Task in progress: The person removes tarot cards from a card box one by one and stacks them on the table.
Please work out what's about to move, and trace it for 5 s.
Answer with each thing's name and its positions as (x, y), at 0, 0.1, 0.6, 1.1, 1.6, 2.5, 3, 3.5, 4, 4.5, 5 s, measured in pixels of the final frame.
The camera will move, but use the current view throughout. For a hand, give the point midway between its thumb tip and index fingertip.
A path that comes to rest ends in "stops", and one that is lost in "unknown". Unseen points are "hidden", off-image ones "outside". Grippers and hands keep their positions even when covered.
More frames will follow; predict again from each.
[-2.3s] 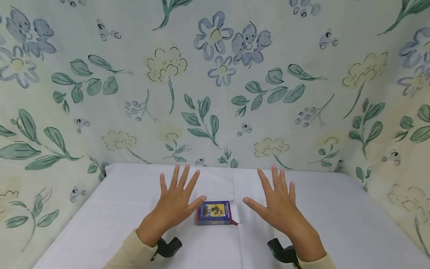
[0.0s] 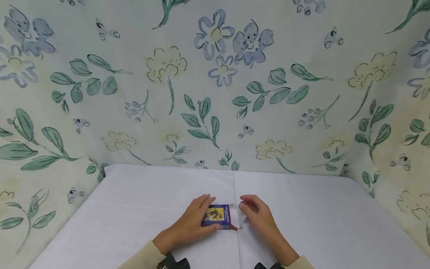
right hand: (243, 201) (244, 202) (241, 208) (241, 212) (239, 215) (237, 218) (237, 221) (238, 218) (241, 217) (245, 216) (254, 214)

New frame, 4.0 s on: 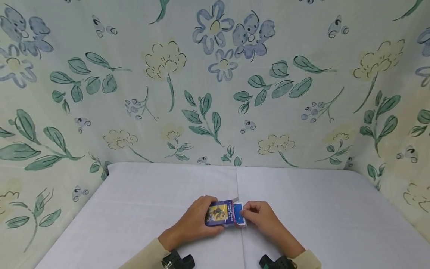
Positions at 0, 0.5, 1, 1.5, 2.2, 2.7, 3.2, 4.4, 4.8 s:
blue tarot card: (239, 214) (241, 213) (244, 212) (248, 208) (258, 202) (262, 194) (260, 186) (275, 190) (276, 197)
right hand: (244, 213) (248, 212) (257, 210) (263, 205) (275, 199) (281, 191) (280, 186) (295, 183) (295, 187)

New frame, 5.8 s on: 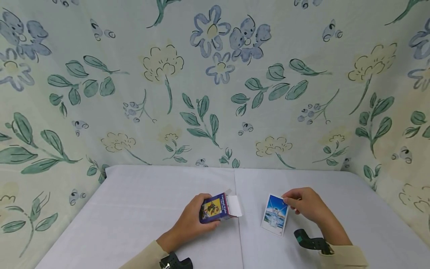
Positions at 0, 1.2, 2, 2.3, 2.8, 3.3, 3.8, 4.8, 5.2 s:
right hand: (287, 201) (287, 202) (285, 206) (285, 207) (285, 207) (285, 206) (281, 201) (260, 195) (250, 199)

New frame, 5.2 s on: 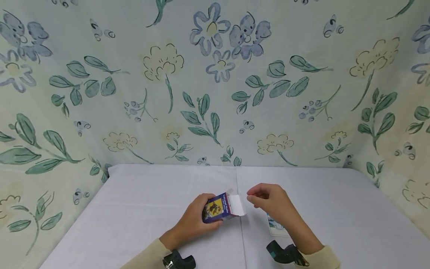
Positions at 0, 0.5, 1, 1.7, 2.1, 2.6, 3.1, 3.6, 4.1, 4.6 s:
right hand: (252, 197) (243, 202) (237, 206) (236, 208) (236, 209) (238, 210) (242, 206) (246, 204) (248, 202) (250, 201)

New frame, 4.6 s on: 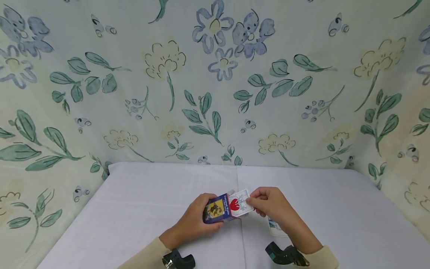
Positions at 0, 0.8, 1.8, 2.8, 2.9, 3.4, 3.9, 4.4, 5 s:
white tarot card with red heart: (238, 204) (241, 202) (247, 200) (258, 192) (259, 191) (263, 186) (266, 185) (268, 189) (276, 197)
right hand: (251, 201) (255, 199) (263, 196) (274, 189) (276, 188) (281, 184) (284, 185) (286, 186) (287, 183)

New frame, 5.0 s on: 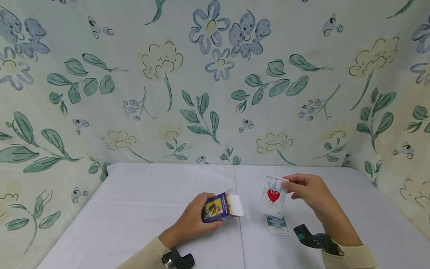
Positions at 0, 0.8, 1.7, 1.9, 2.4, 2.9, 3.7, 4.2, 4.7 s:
white tarot card with red heart: (273, 196) (276, 200) (279, 204) (280, 205) (281, 209) (279, 215) (276, 216) stops
right hand: (284, 182) (286, 185) (290, 196) (290, 196) (290, 200) (288, 205) (286, 208) stops

